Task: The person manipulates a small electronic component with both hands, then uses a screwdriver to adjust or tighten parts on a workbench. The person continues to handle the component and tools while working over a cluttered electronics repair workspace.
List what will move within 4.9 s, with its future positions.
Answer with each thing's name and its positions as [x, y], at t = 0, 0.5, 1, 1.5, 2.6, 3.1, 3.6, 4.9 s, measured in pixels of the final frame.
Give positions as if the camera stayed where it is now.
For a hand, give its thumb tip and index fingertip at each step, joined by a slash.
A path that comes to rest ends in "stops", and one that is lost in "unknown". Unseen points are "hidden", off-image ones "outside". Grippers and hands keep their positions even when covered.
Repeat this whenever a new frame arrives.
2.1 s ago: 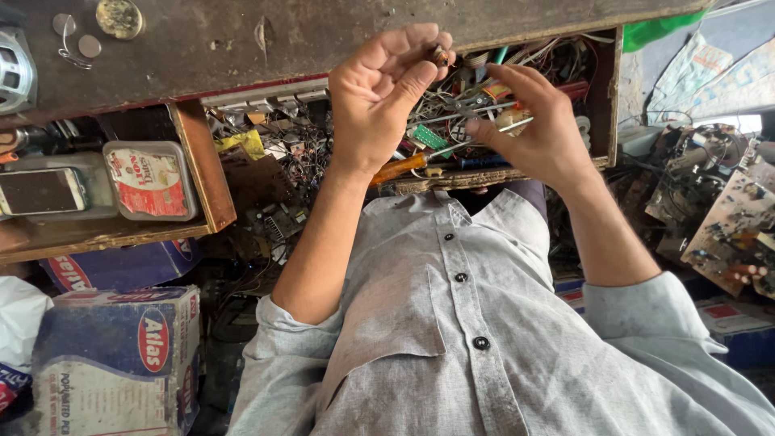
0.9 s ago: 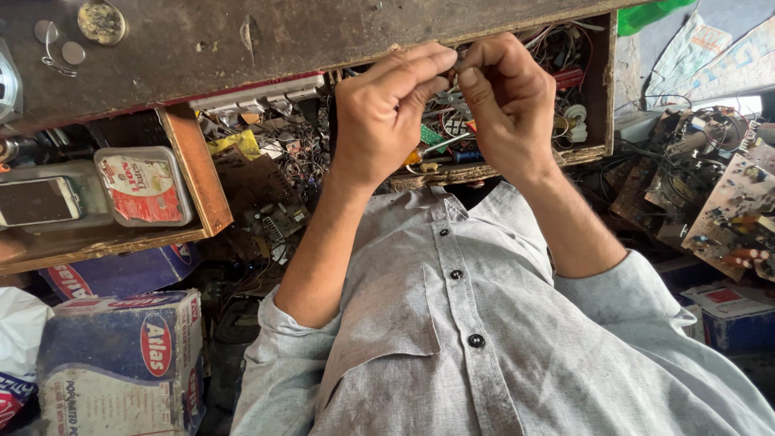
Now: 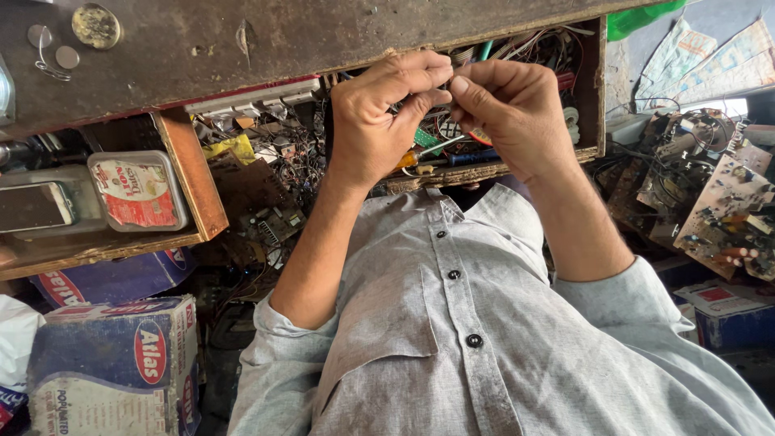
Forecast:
small copper-wound coil: [446, 84] [459, 96] [422, 73] [438, 80] [450, 84] [453, 84] [406, 78] [437, 89]
left hand: [444, 88]/[447, 72] [450, 97]/[460, 83] [410, 77]/[416, 62] [431, 84]/[431, 64] [449, 91]/[447, 72] [456, 91]/[456, 71] [408, 94]/[403, 70] [428, 85]/[428, 78]
right hand: [458, 83]/[450, 83] [472, 87]/[466, 95] [510, 55]/[501, 58] [453, 90]/[459, 82] [453, 102]/[468, 91] [463, 98]/[472, 79] [569, 30]/[557, 57] [446, 97]/[453, 93]

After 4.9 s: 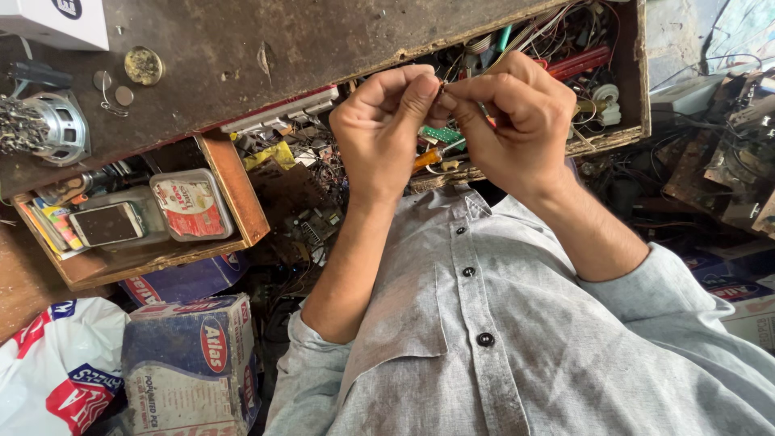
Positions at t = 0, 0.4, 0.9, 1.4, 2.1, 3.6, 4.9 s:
small copper-wound coil: [440, 87] [355, 67] [351, 96] [352, 87] [416, 89] stops
left hand: [428, 84]/[430, 77] [345, 53]/[353, 55] [339, 91]/[348, 85] [338, 86]/[351, 74] [393, 100]/[410, 80] [411, 99]/[411, 71] [420, 99]/[397, 61]
right hand: [450, 93]/[456, 89] [465, 101]/[471, 101] unknown

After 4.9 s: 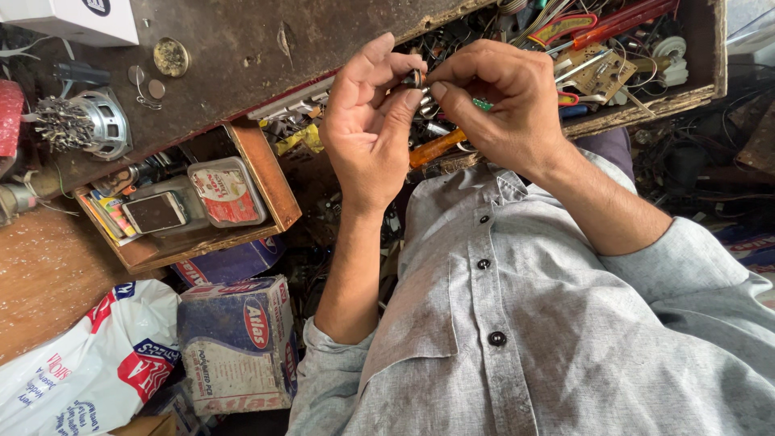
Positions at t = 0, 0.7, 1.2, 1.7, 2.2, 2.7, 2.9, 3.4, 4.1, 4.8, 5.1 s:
small copper-wound coil: [413, 79] [427, 83] [410, 76] [403, 72] [423, 70] [412, 65] [413, 70] [419, 74] [425, 75] [402, 60] [404, 61]
wire cutter with red and yellow handles: [547, 44] [547, 44] [547, 44] [547, 44] [489, 84] [521, 104] [463, 105] [439, 98] [437, 99] [503, 84] [522, 77]
left hand: [418, 89]/[388, 49] [427, 91]/[410, 70] [407, 87]/[383, 59] [394, 80]/[393, 55] [416, 83]/[418, 53] [398, 71]/[413, 45] [396, 68]/[419, 51] [399, 68]/[426, 61] [413, 78]/[430, 65] [389, 59]/[407, 60] [391, 60]/[408, 61]
right hand: [441, 84]/[442, 86] [448, 81]/[452, 69] [476, 105]/[474, 87] [583, 86]/[594, 45] [515, 120]/[514, 25] [530, 155]/[544, 51] [508, 157]/[537, 40] [491, 139]/[518, 27] [483, 145]/[498, 32] [511, 136]/[555, 31] [529, 129]/[573, 28]

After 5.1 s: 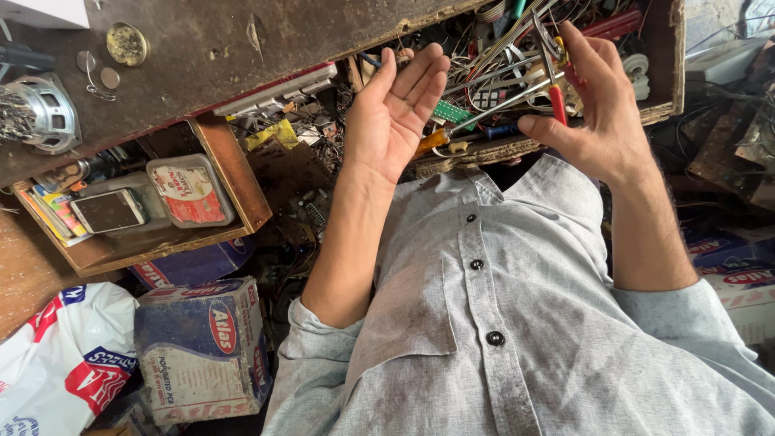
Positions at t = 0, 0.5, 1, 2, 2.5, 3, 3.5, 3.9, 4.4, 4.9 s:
small copper-wound coil: [403, 55] [320, 26] [411, 54] [415, 55] [414, 56] [426, 72] [431, 74] [434, 75] [435, 84] [424, 85]
wire cutter with red and yellow handles: [551, 67] [586, 46] [574, 47] [524, 66] [495, 81] [479, 83] [476, 84] [477, 88] [479, 94] [501, 78]
left hand: [390, 53]/[407, 55] [301, 30]/[311, 23] [420, 66]/[386, 18] [421, 68]/[418, 48] [415, 71]/[412, 44] [417, 78]/[422, 59] [414, 71]/[428, 61] [420, 75]/[429, 65] [423, 78]/[434, 75] [406, 76]/[421, 71]
right hand: [526, 126]/[567, 29] [552, 102]/[593, 5] [542, 107]/[584, 7] [510, 136]/[553, 26] [490, 143]/[523, 31] [484, 145]/[508, 29] [483, 147]/[500, 33] [487, 153]/[500, 39] [491, 141]/[494, 59] [501, 127]/[474, 105]

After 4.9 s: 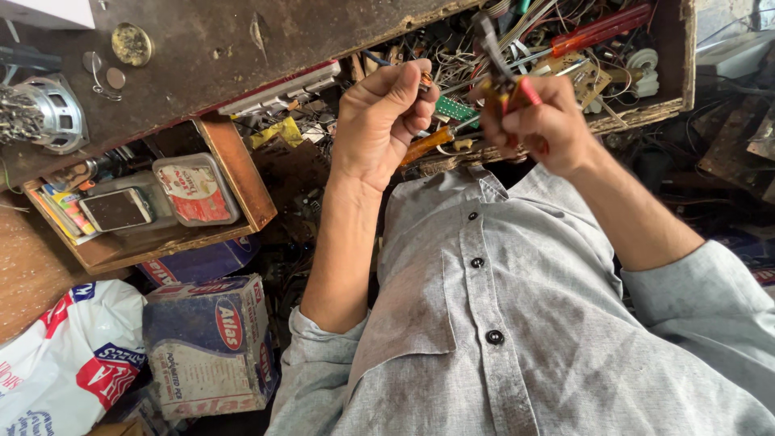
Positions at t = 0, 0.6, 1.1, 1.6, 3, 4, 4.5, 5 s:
small copper-wound coil: [425, 84] [428, 75] [447, 68] hidden [434, 79] [366, 78] [334, 77] [352, 63]
left hand: [407, 74]/[422, 69] [416, 68]/[425, 56] [440, 70]/[444, 55] [455, 73]/[453, 54] [419, 62]/[428, 56] [423, 74]/[429, 56] [336, 87]/[328, 66] [358, 80]/[343, 51]
right hand: [503, 124]/[477, 103] [498, 124]/[520, 51] [456, 79]/[452, 60] [464, 94]/[470, 75] [537, 14]/[487, 9] [529, 7]/[517, 35] unknown

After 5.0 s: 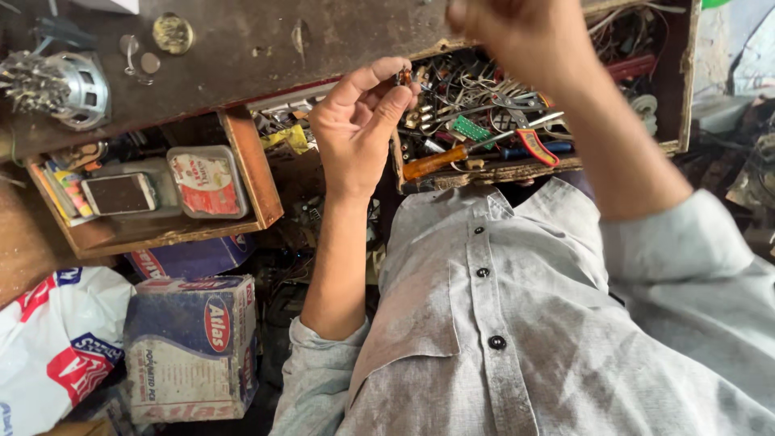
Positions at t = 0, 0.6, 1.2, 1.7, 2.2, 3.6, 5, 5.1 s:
small copper-wound coil: [403, 78] [437, 83] [443, 92] [448, 90] [466, 96] [478, 81] [487, 85] [487, 86]
wire cutter with red and yellow handles: [517, 114] [517, 114] [517, 114] [528, 106] [557, 89] [550, 100] [592, 93] [591, 95]
left hand: [405, 93]/[396, 66] [437, 95]/[434, 72] [434, 101]/[436, 81] [438, 94]/[442, 75] [454, 97]/[462, 81] [471, 89]/[470, 65] [482, 98]/[477, 73] [483, 99]/[476, 75]
right hand: [450, 28]/[451, 26] [540, 69]/[539, 61] [545, 125]/[548, 112] [505, 162]/[525, 92] [506, 129]/[526, 81] [530, 151]/[556, 79] [523, 179]/[552, 68] [525, 179]/[549, 73]

